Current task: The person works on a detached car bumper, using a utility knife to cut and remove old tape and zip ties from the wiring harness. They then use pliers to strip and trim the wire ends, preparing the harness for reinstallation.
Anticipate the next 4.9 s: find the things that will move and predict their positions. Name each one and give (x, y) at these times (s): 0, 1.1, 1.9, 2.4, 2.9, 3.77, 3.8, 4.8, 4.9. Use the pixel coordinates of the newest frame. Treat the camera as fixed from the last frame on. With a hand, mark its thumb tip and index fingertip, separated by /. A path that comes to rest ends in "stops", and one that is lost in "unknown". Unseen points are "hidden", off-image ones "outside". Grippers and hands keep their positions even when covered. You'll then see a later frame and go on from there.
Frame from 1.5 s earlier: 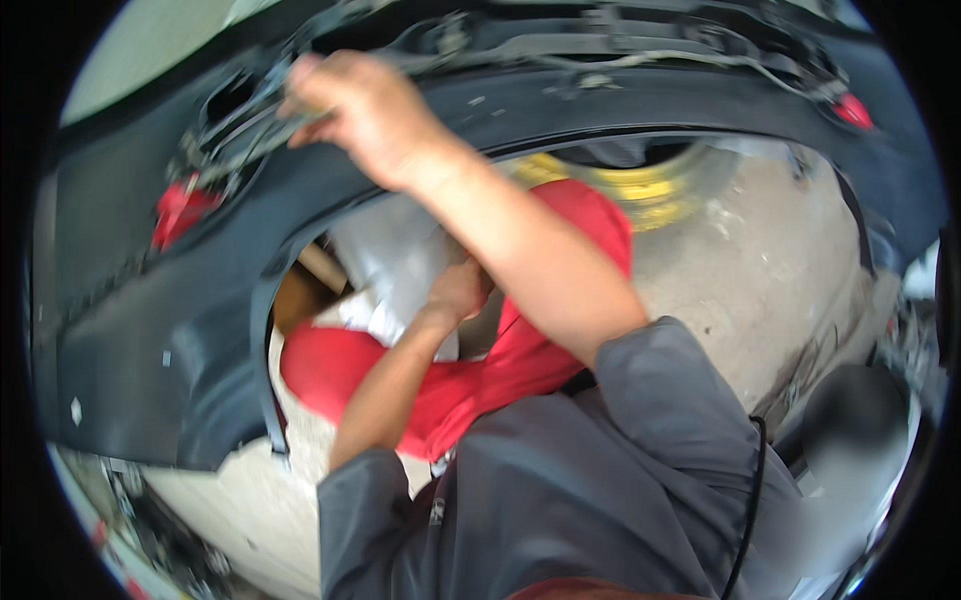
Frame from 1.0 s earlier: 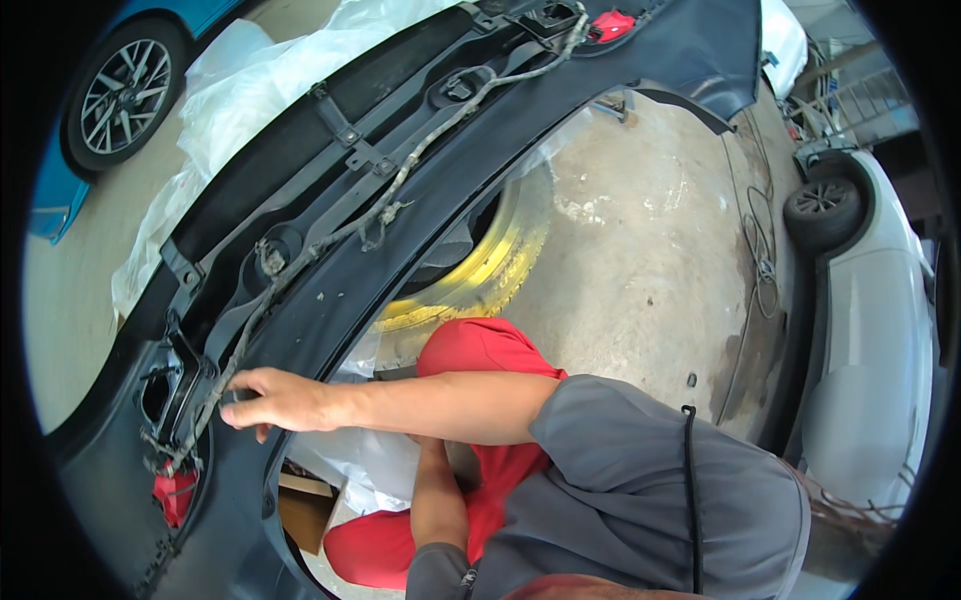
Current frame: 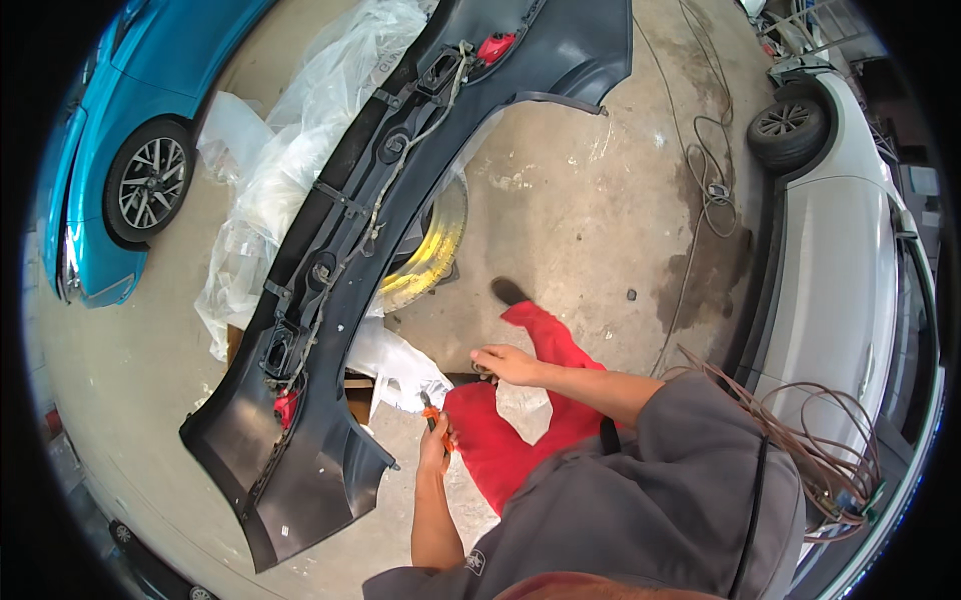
orange-handled cutting pliers: (434, 423) (558, 265) (487, 192) (459, 169) (453, 154) (454, 142) stops
roll of black electrical tape: (482, 367) (585, 259) (503, 195) hidden hidden hidden hidden hidden hidden
left hand: (444, 412)/(447, 416) (577, 263)/(569, 258) (506, 192)/(491, 195) (464, 181)/(448, 168) (457, 163)/(442, 153) (494, 96)/(479, 96) (494, 95)/(480, 95) (453, 110)/(462, 114) (449, 110)/(461, 115)
right hand: (470, 351)/(477, 370) (612, 232)/(599, 213) (506, 99)/(506, 108) (460, 88)/(463, 100) (499, 83)/(493, 90) (492, 84)/(486, 87) (492, 83)/(486, 86) (473, 88)/(474, 98) (465, 90)/(469, 103)

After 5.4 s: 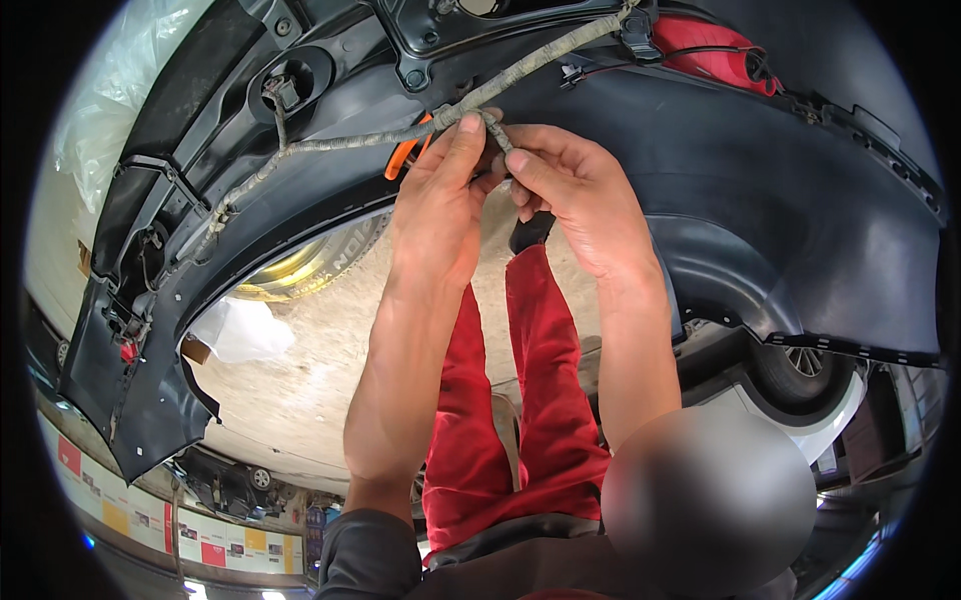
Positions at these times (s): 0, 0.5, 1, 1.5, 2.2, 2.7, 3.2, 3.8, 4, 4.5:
grey tape-wrapped wiring harness: (451, 114) (455, 114) (460, 113) (469, 108) (477, 102) (482, 100) (477, 102) (471, 103) (464, 98) (457, 87)
left hand: (463, 118)/(493, 118) (485, 128)/(503, 124) (491, 137)/(500, 132) (488, 134)/(507, 132) (500, 133)/(501, 130) (497, 128)/(505, 129) (512, 135)/(516, 139) (496, 135)/(509, 140) (493, 133)/(506, 137) (517, 219)/(514, 214)
right hand: (510, 151)/(490, 140) (504, 158)/(504, 142) (500, 146)/(504, 145) (529, 124)/(509, 151) (518, 128)/(523, 111) (526, 118)/(517, 118) (528, 145)/(521, 132) (515, 160)/(519, 131) (515, 162)/(520, 137) (520, 149)/(513, 122)

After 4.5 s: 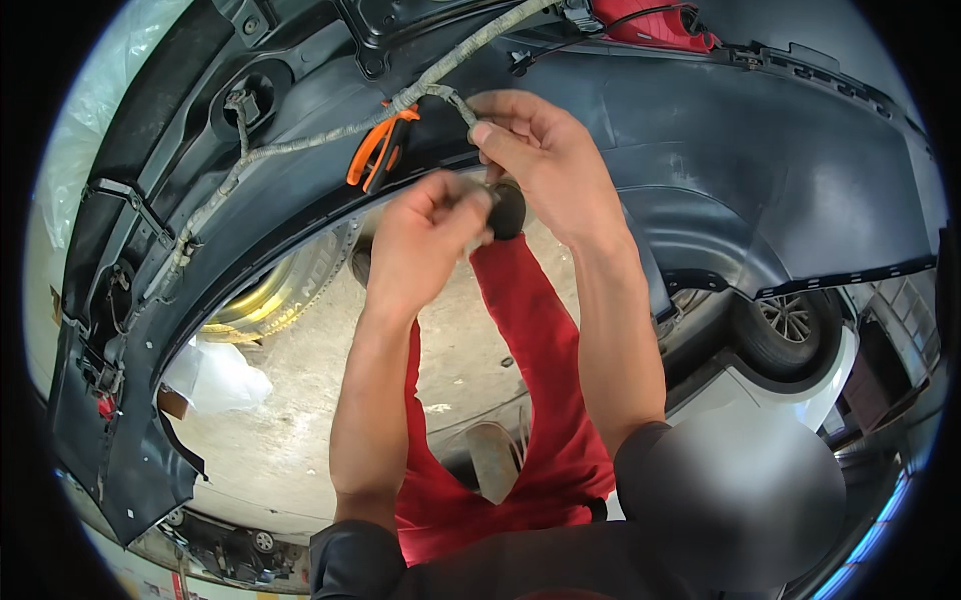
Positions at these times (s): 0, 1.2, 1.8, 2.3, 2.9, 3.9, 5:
grey tape-wrapped wiring harness: (411, 94) (406, 85) (404, 77) (393, 77) (399, 82) (407, 94) (419, 79)
left hand: (484, 210)/(480, 208) (431, 89)/(436, 89) (395, 75)/(409, 90) (373, 70)/(393, 86) (370, 70)/(387, 98) (548, 11)/outside outside
right hand: (479, 132)/(469, 113) (456, 107)/(461, 96) (437, 101)/(443, 98) (410, 107)/(420, 89) (420, 126)/(427, 132) (478, 130)/(486, 128) (418, 116)/(431, 117)

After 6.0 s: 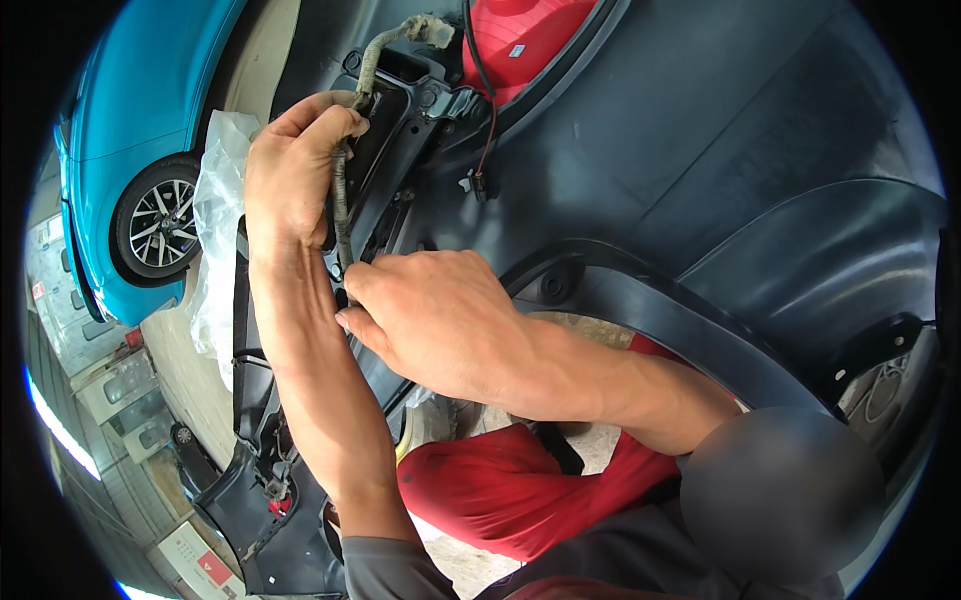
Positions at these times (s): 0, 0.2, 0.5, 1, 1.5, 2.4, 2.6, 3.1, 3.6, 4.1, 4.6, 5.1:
grey tape-wrapped wiring harness: (345, 261) (344, 259) (343, 257) (347, 263) (360, 269) (375, 256) (379, 260) (382, 253) (381, 268) stops
left hand: (352, 112)/(358, 100) (345, 116)/(354, 107) (338, 112)/(338, 104) (332, 105)/(328, 89) (369, 266)/(389, 289) (375, 230)/(422, 234) (382, 233)/(432, 232) (396, 239)/(429, 232) (401, 259)/(427, 247) (390, 261)/(419, 249) (396, 262)/(425, 251) (408, 262)/(432, 253)
right hand: (354, 316)/(376, 300) (355, 312)/(377, 298) (358, 306)/(380, 294) (365, 296)/(386, 283) (405, 286)/(427, 280) (392, 375)/(421, 382) (417, 451)/(446, 436) (399, 220)/(432, 213) (435, 272)/(439, 267) (432, 270)/(444, 256) (423, 253)/(443, 239) (410, 252)/(417, 233)

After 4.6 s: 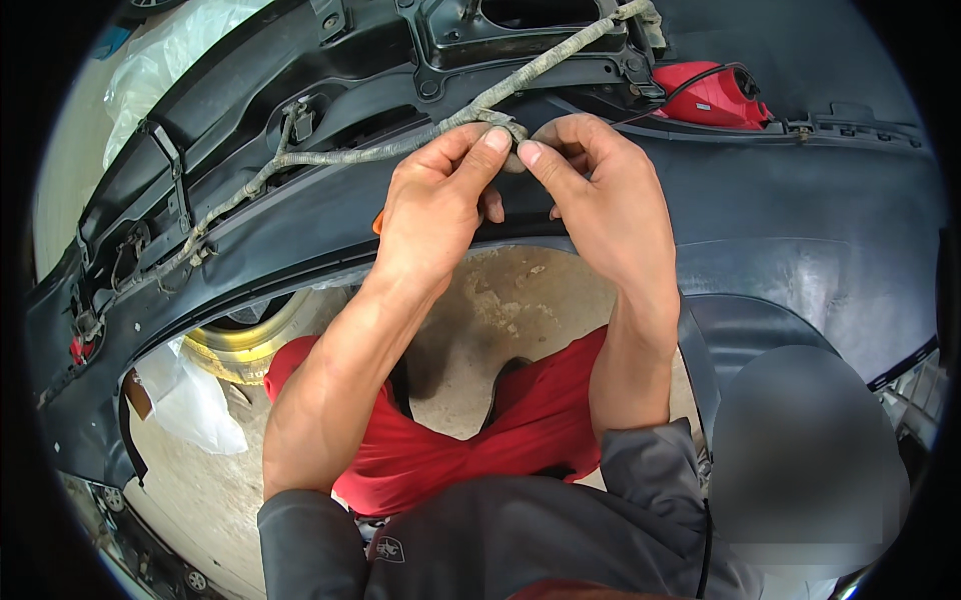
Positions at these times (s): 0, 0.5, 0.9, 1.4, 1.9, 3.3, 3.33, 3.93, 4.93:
orange-handled cutting pliers: (378, 222) (378, 222) (378, 222) (378, 222) (378, 222) (378, 222) (378, 222) (378, 222) (423, 173)
grey tape-wrapped wiring harness: (466, 115) (467, 117) (468, 116) (467, 119) (481, 102) (465, 93) (463, 93) (481, 106) (470, 106)
left hand: (504, 131)/(516, 144) (508, 140)/(510, 149) (501, 140)/(498, 145) (500, 139)/(504, 152) (485, 137)/(498, 116) (445, 90)/(433, 85) (441, 88)/(429, 86) (448, 100)/(433, 98) (405, 212)/(388, 195)
right hand: (529, 145)/(538, 149) (523, 135)/(531, 126) (529, 135)/(536, 123) (522, 131)/(510, 137) (515, 122)/(496, 142) (492, 109)/(490, 97) (492, 110)/(491, 97) (524, 105)/(527, 88) (536, 168)/(537, 167)

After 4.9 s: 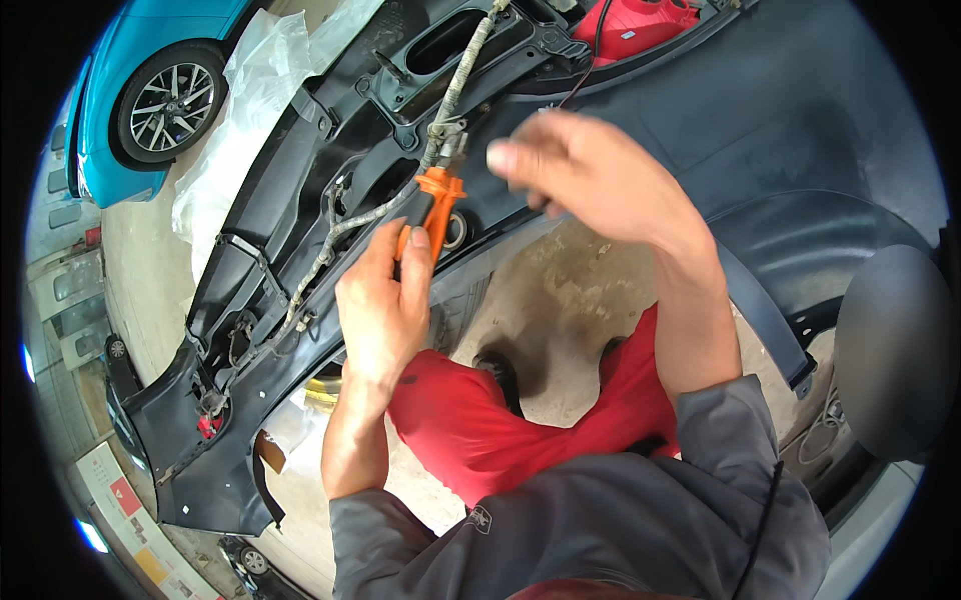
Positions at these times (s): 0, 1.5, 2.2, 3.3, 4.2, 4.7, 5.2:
orange-handled cutting pliers: (432, 202) (512, 160) (502, 161) (481, 157) (467, 163) (469, 156) (507, 163)
grey tape-wrapped wiring harness: (434, 142) (453, 128) (449, 111) (463, 96) (462, 91) (458, 97) (448, 117)
left hand: (426, 235)/(415, 228) (450, 115)/(459, 116) (482, 137)/(480, 100) (483, 84)/(476, 79) (471, 70)/(468, 81) (465, 74)/(471, 85) (459, 79)/(467, 81)
right hand: (494, 164)/(518, 161) (530, 226)/(551, 175) (498, 187)/(533, 172) (471, 181)/(500, 175) (442, 186)/(448, 188) (447, 179)/(467, 178) (493, 185)/(512, 172)

